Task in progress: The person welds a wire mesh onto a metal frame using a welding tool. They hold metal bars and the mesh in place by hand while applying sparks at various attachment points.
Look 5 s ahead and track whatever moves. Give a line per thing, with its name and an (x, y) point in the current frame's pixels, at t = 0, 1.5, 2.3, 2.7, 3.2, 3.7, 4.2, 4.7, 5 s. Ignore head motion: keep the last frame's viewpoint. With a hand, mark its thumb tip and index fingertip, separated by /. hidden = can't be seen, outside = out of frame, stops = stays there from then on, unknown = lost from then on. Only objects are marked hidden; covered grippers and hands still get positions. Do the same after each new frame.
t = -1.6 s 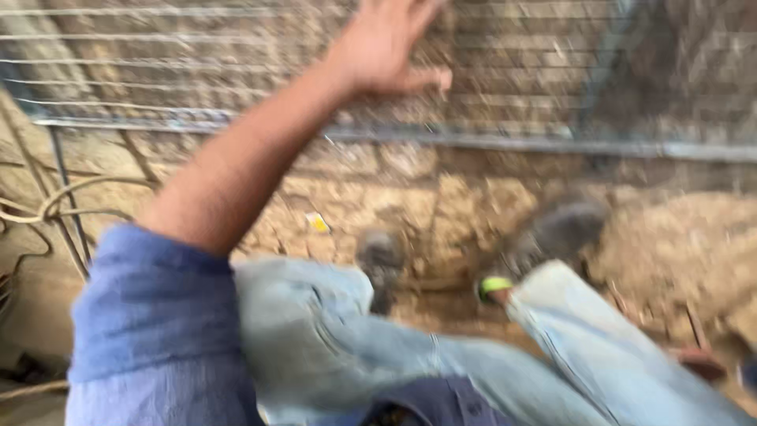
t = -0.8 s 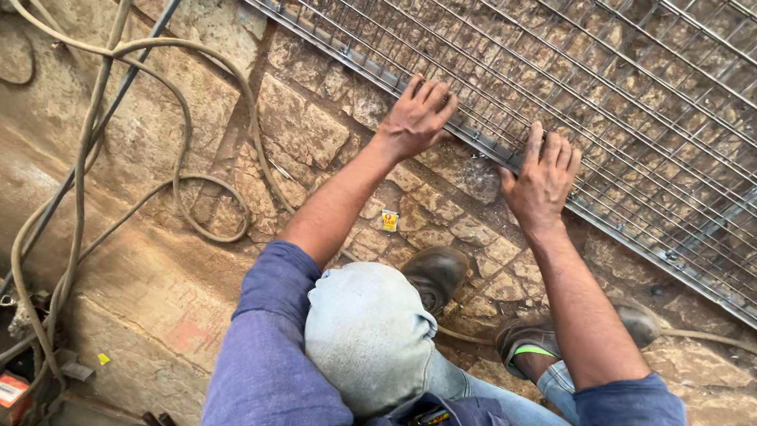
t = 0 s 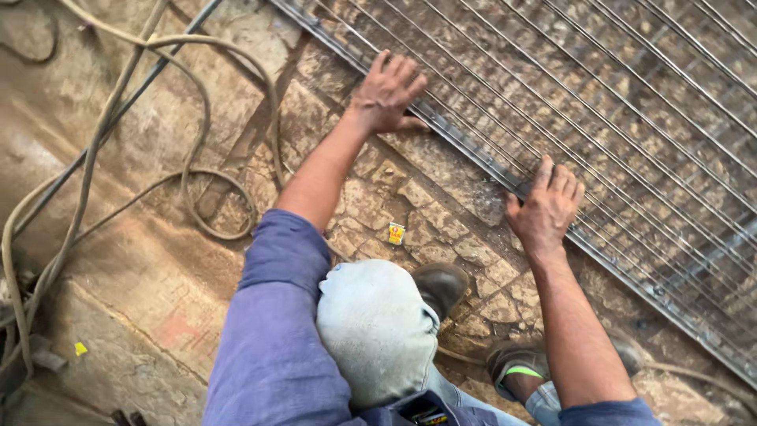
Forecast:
wire mesh panel: (591, 101) (587, 172) (570, 135) (577, 118) (590, 113) (574, 98) (597, 74) (662, 111) (662, 111)
left hand: (428, 130)/(423, 71) (402, 138)/(386, 97) (375, 128)/(357, 91) (372, 120)/(355, 84) (378, 123)/(368, 82) (375, 121)/(367, 80) (372, 118)/(369, 71) (381, 124)/(369, 69) (579, 160)/(579, 120)
right hand: (510, 198)/(550, 157) (472, 191)/(526, 160) (454, 180)/(509, 154) (453, 176)/(500, 149) (449, 165)/(486, 145) (466, 164)/(496, 152) (503, 181)/(523, 164) outside outside

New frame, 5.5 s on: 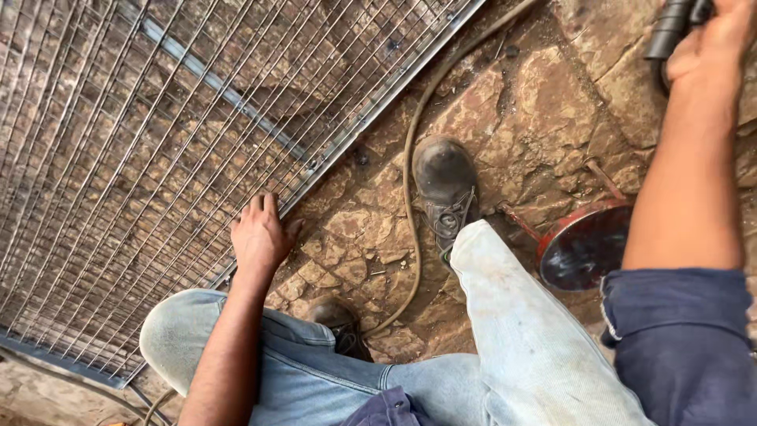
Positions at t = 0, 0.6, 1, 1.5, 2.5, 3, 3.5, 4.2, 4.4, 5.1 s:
blue and black welding electrode holder: (674, 24) (512, 125) (491, 135) (486, 137) (421, 174) (417, 172) (419, 169) (412, 181) stops
left hand: (300, 223)/(271, 197) (298, 205)/(278, 192) (301, 202)/(278, 190) (304, 199)/(280, 191) (313, 196)/(288, 197) (313, 197)/(288, 198) (312, 197)/(288, 198) (313, 196)/(288, 199) (312, 197)/(288, 199) (309, 195)/(289, 193)
right hand: (672, 18)/(693, 16) (495, 172)/(529, 112) (477, 186)/(508, 123) (476, 185)/(506, 124) (436, 217)/(439, 160) (434, 215)/(437, 159) (438, 213)/(439, 160) (433, 224)/(430, 170) stops

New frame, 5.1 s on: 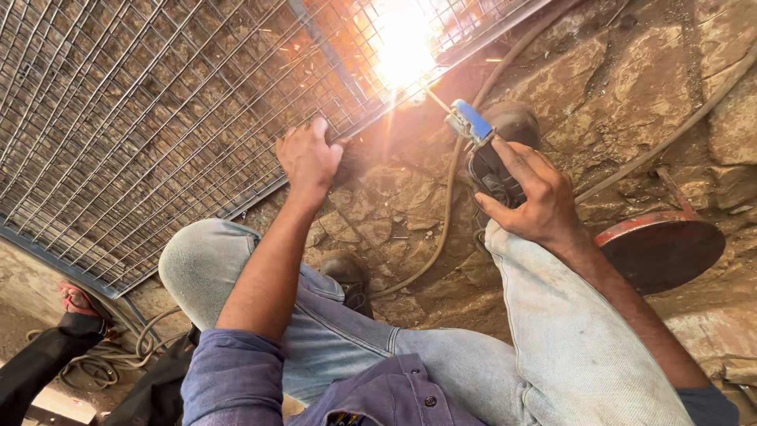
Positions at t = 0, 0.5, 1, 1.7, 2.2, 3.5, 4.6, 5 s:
blue and black welding electrode holder: (486, 147) (505, 141) (517, 139) (577, 98) (663, 80) stops
left hand: (345, 143)/(324, 136) (358, 142)/(332, 137) (367, 142)/(339, 141) (378, 133)/(351, 128) (366, 132)/(338, 111) (365, 99)/(353, 78) (310, 172)/(248, 138) (315, 167)/(250, 131)
right hand: (483, 199)/(498, 138) (496, 196)/(514, 136) (504, 193)/(522, 134) (549, 151)/(606, 108) (682, 101)/(756, 106) (382, 93)/(343, 58) (326, 169)/(279, 119) (333, 163)/(289, 111)

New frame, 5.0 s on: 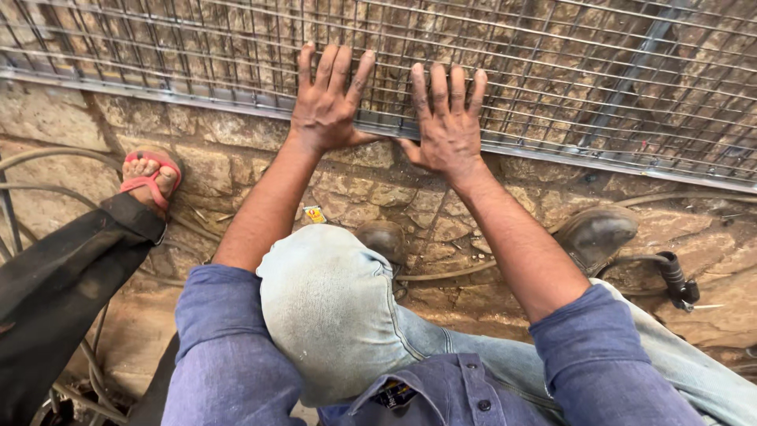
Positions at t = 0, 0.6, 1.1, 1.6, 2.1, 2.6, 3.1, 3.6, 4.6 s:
left hand: (390, 137)/(366, 49) (392, 139)/(369, 52) (392, 140)/(368, 54) (395, 137)/(371, 51) (399, 133)/(380, 44) (275, 97)/outside (287, 92)/outside (252, 64)/(233, 11) (245, 108)/(194, 20)
right hand: (399, 140)/(420, 69) (403, 138)/(423, 73) (400, 142)/(421, 73) (407, 141)/(424, 69) (410, 131)/(429, 58) (418, 117)/(443, 35) (435, 120)/(460, 27) (419, 131)/(449, 53) (384, 143)/(404, 63)

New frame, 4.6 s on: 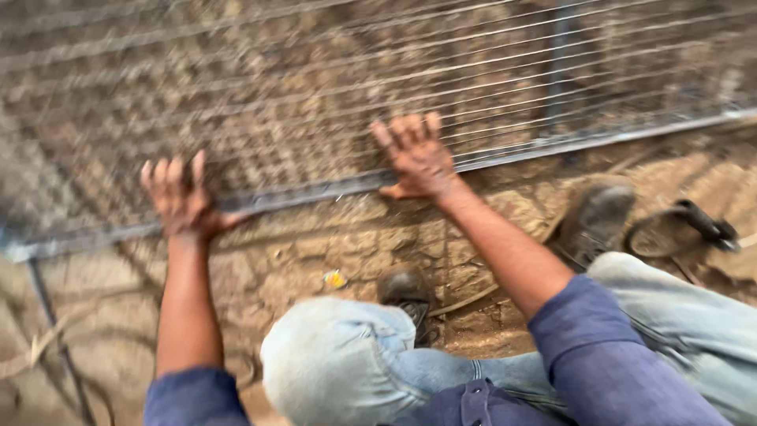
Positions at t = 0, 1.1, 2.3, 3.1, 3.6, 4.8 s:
left hand: (258, 208)/(199, 154) (263, 188)/(202, 129) (314, 169)/(250, 108) (324, 173)/(263, 117) (326, 169)/(263, 113) unknown
right hand: (386, 194)/(379, 123) (388, 162)/(396, 94) (380, 150)/(389, 85) (397, 162)/(405, 89) (399, 153)/(405, 86) (386, 150)/(387, 72)

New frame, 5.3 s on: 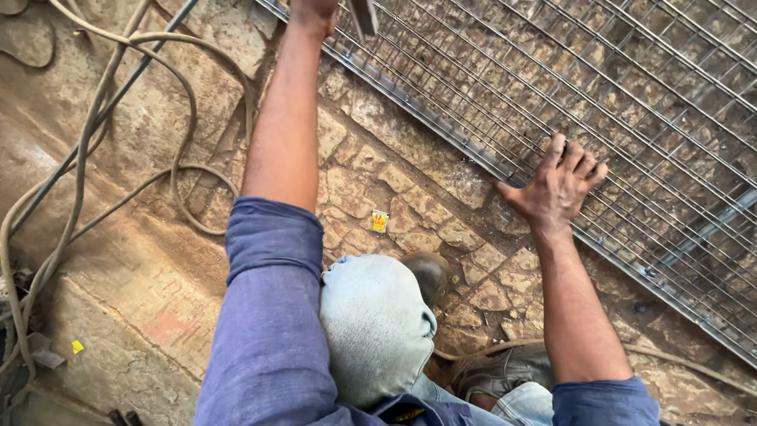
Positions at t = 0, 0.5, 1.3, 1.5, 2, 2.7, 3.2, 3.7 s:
wire mesh panel: (591, 95) (591, 95) (591, 95) (573, 104) (571, 109) (570, 115) (579, 117) (591, 58)
right hand: (495, 186)/(561, 136) (496, 188)/(560, 140) (501, 192)/(565, 142) (503, 194)/(568, 146) (505, 196)/(572, 153) (507, 197)/(571, 158) (508, 194)/(572, 153) (508, 179)/(579, 126)

